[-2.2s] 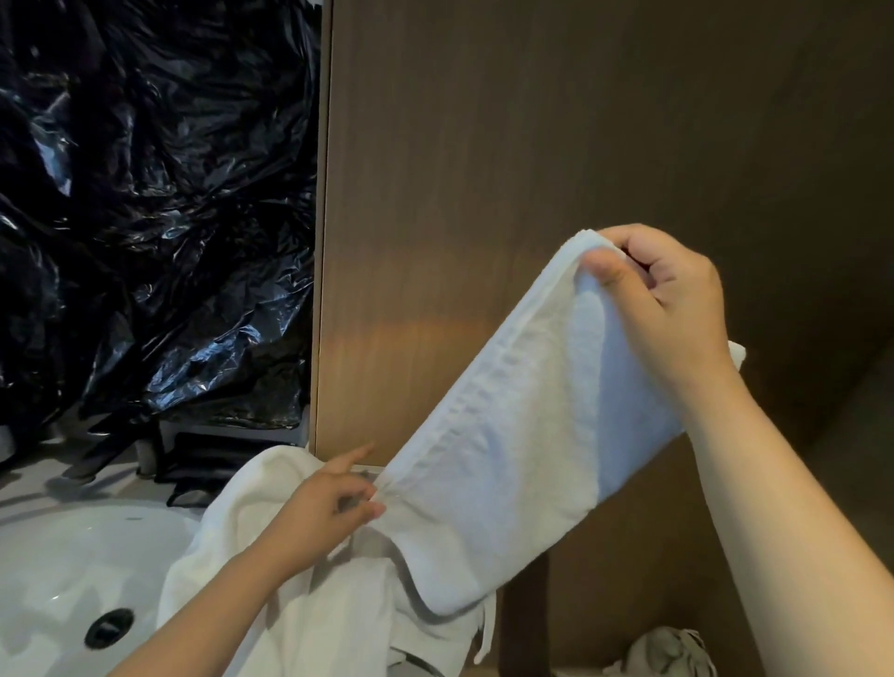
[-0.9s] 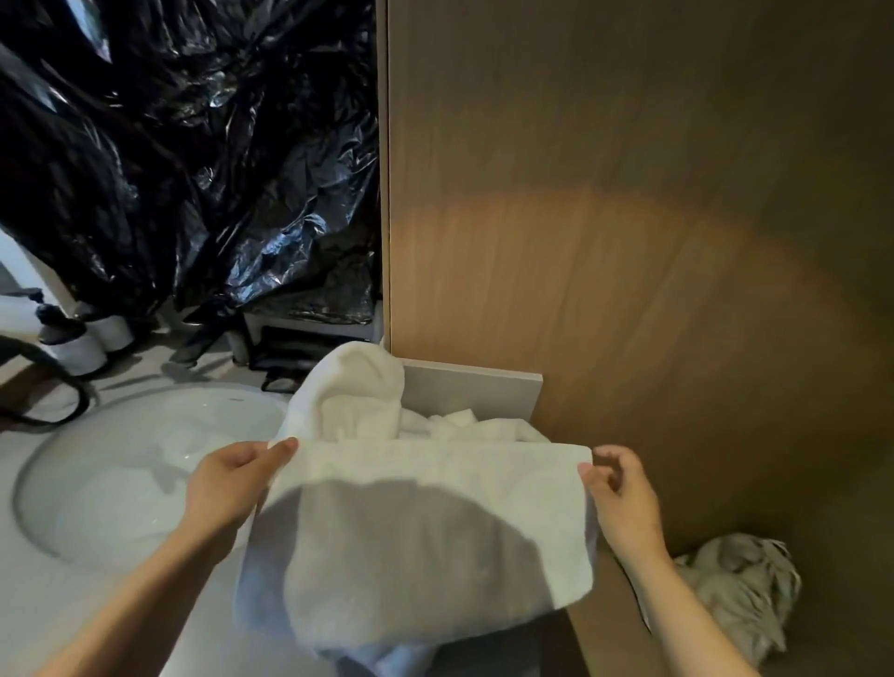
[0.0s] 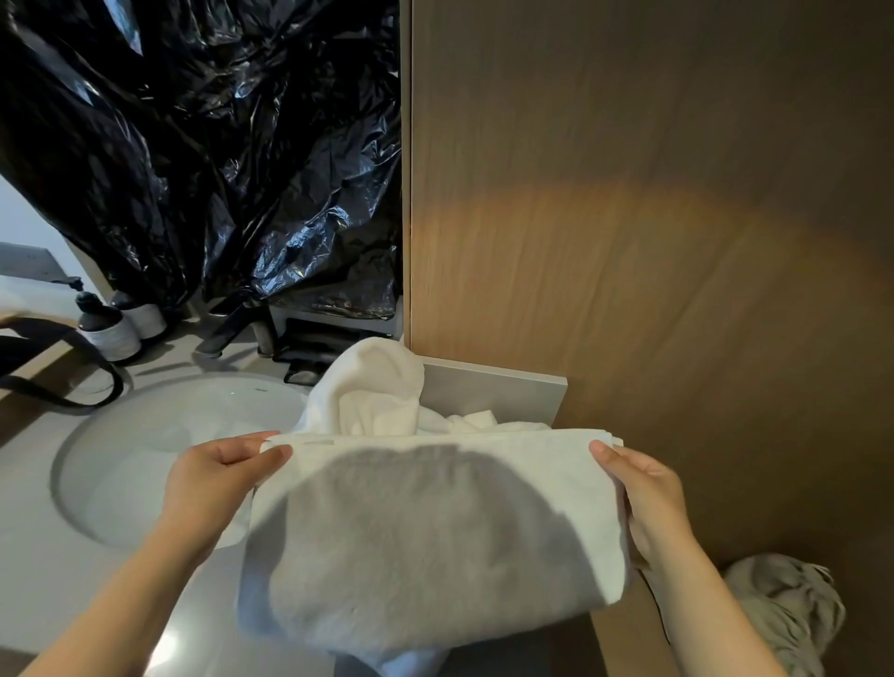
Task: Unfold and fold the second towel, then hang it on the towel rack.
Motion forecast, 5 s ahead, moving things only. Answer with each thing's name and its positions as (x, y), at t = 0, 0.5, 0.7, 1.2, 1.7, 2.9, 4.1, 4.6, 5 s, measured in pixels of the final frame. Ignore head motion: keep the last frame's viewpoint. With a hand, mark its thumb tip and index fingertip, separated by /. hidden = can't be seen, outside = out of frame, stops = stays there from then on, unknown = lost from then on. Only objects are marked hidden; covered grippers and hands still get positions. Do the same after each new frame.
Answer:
white hand towel: (436, 537) (436, 536) (438, 533) (443, 536) (467, 544) (470, 533) outside hidden hidden
left hand: (288, 451)/(287, 458) (290, 445)/(286, 448) (287, 447)/(279, 445) (367, 433)/(359, 405) (481, 429)/(467, 454) (491, 430)/(482, 435) (760, 536)/(743, 519) unknown
right hand: (590, 446)/(591, 447) (590, 441)/(596, 443) (590, 438)/(599, 439) (594, 424)/(608, 402) (597, 428)/(593, 419) (613, 409)/(618, 400) (825, 655)/outside unknown

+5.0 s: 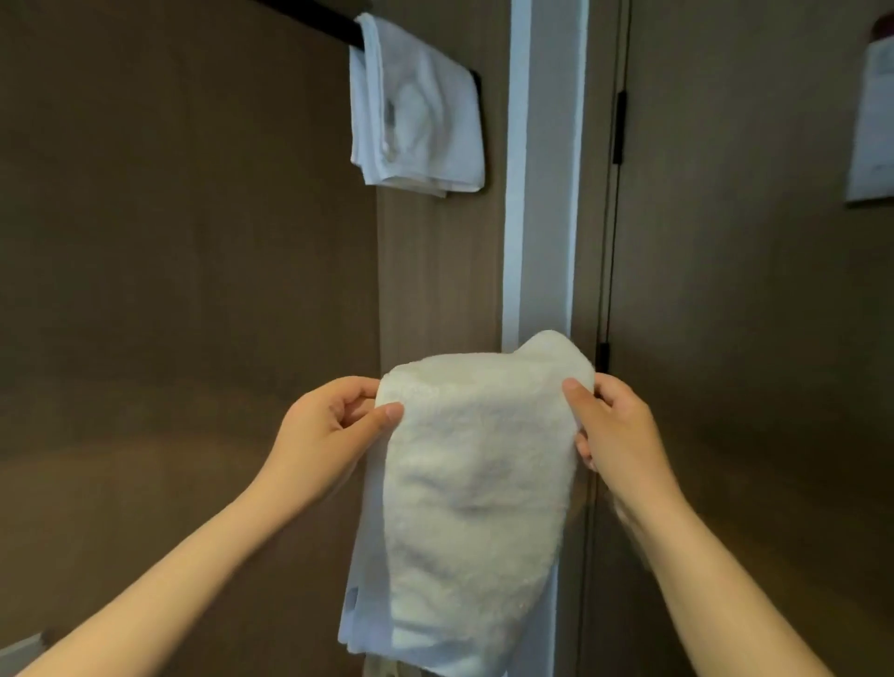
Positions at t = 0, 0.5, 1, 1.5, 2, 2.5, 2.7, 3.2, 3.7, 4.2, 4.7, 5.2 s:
white hand towel: (472, 503) (471, 356) (356, 222) (317, 151) (284, 77) (258, 118) (260, 134) (279, 145) (274, 150) (279, 143) (285, 75) (287, 91)
left hand: (396, 405)/(400, 398) (404, 249)/(409, 245) (267, 78)/(264, 66) outside outside outside outside outside (217, 2)/outside (217, 1)/outside outside outside
right hand: (569, 378)/(564, 394) (583, 231)/(575, 241) (439, 70)/(438, 94) outside/(383, 13) outside outside outside (286, 5)/outside (308, 8)/outside (352, 68)/(377, 48) outside (343, 31)/(365, 3)

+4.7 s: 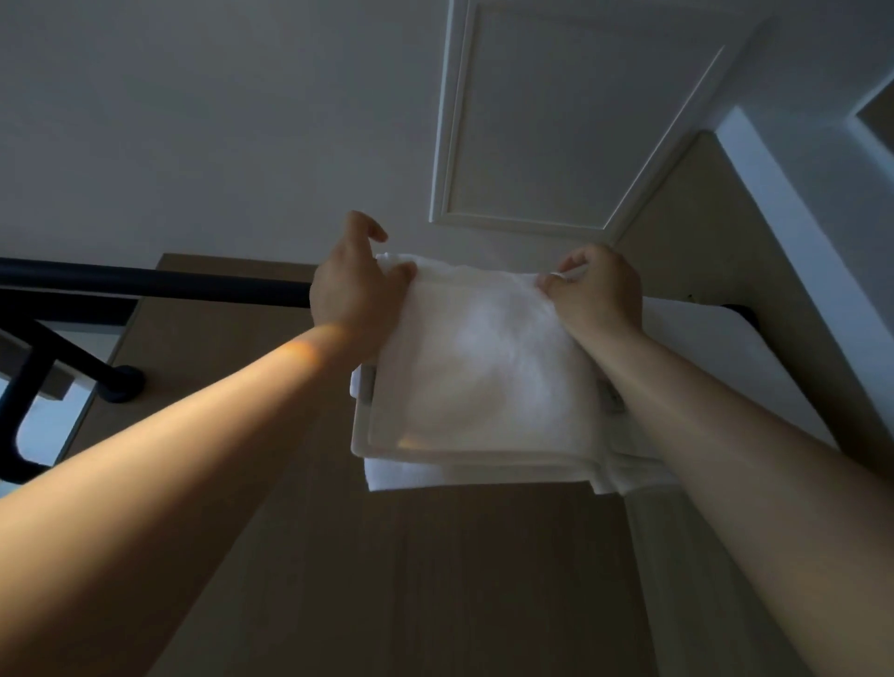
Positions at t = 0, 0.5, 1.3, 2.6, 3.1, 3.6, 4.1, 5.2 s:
white hand towel: (478, 374) (475, 392) (464, 364) (455, 378) (451, 380) (462, 379) (469, 380) (470, 380)
left hand: (411, 254)/(377, 233) (405, 291)/(372, 265) (388, 347)/(369, 368) (374, 413)/(390, 431) (371, 429)/(386, 429) (388, 429)/(361, 403) (385, 430)/(361, 406) (416, 664)/(373, 649)
right hand: (541, 273)/(557, 269) (536, 311)/(561, 277) (529, 351)/(562, 316) (546, 428)/(546, 470) (539, 441)/(523, 439) (555, 445)/(578, 445) (561, 450)/(597, 462) outside

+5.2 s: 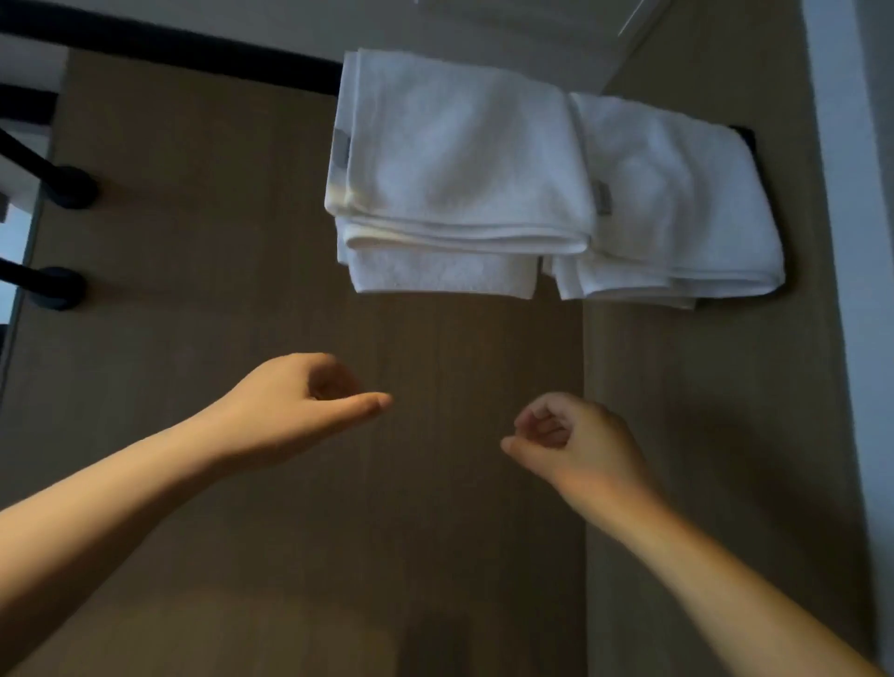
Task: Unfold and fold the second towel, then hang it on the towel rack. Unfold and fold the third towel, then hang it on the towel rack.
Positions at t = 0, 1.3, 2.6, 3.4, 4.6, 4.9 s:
left hand: (401, 401)/(364, 400) outside outside outside outside outside
right hand: (499, 446)/(516, 438) outside outside outside outside outside

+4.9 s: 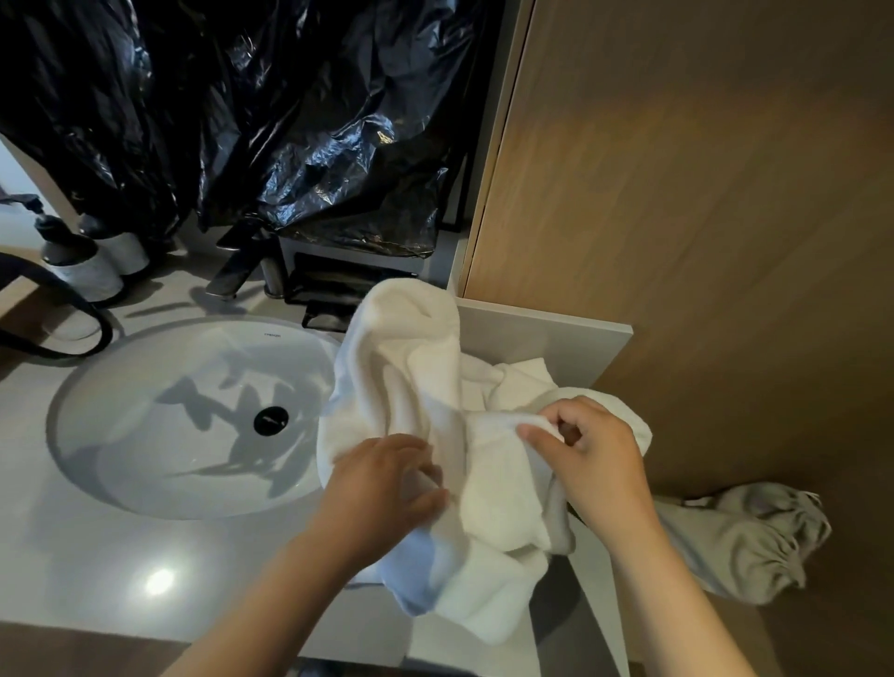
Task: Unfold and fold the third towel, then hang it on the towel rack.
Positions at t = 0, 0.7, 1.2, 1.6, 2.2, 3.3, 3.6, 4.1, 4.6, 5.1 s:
large crumpled white towel: (461, 461) (438, 466) (461, 466) (468, 450) (476, 425) (478, 445) (465, 452) (452, 446) (484, 447) (485, 452)
left hand: (450, 492)/(442, 476) (430, 475)/(407, 439) (487, 423)/(452, 446) (515, 321)/(493, 351) (456, 222)/(460, 267) (466, 288)/(433, 257) (449, 418)/(425, 369) (427, 475)/(420, 418) (390, 411)/(413, 410) (442, 454)/(444, 443)
right hand: (523, 423)/(538, 442) (528, 321)/(531, 341) (595, 360)/(578, 342) (594, 395)/(584, 352) (649, 394)/(640, 398) (589, 325)/(608, 297) (539, 398)/(548, 359) (456, 505)/(452, 457) (633, 349)/(629, 379) (574, 442)/(572, 412)

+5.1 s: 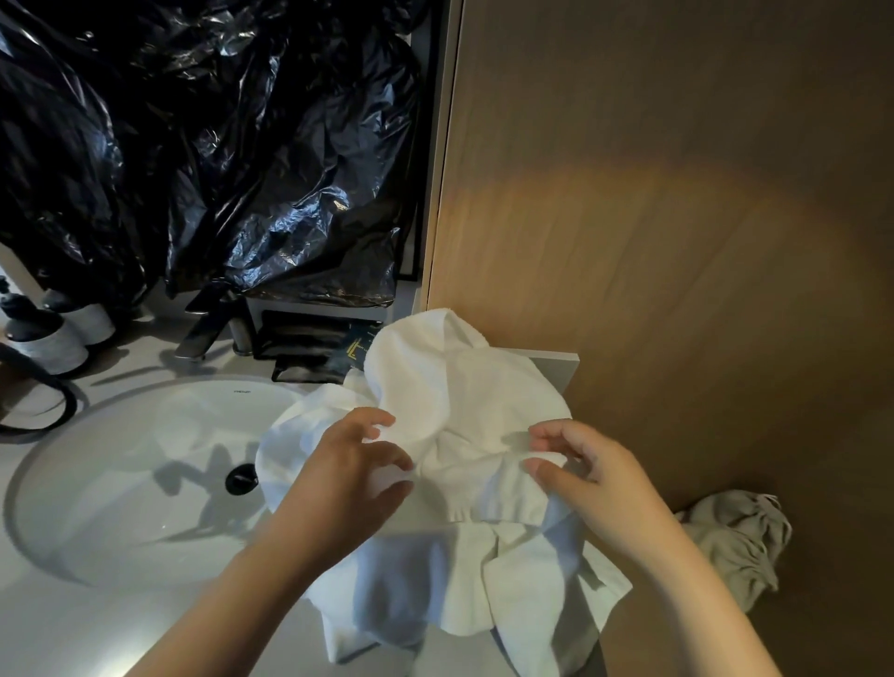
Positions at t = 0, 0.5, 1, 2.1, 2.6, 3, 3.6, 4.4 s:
large crumpled white towel: (447, 482) (443, 485) (451, 491) (453, 486) (445, 490) (462, 504) (462, 496) (464, 504)
left hand: (409, 489)/(409, 478) (409, 509)/(403, 496) (402, 506)/(403, 460) (444, 398)/(451, 398) (380, 389)/(402, 352) (511, 472)/(508, 411) (468, 397)/(461, 422) (515, 437)/(515, 381)
right hand: (525, 464)/(522, 436) (507, 541)/(495, 472) (545, 440)/(547, 467) (516, 420)/(510, 431) (523, 427)/(522, 449) (517, 422)/(512, 434) (535, 435)/(530, 445) (522, 384)/(507, 388)

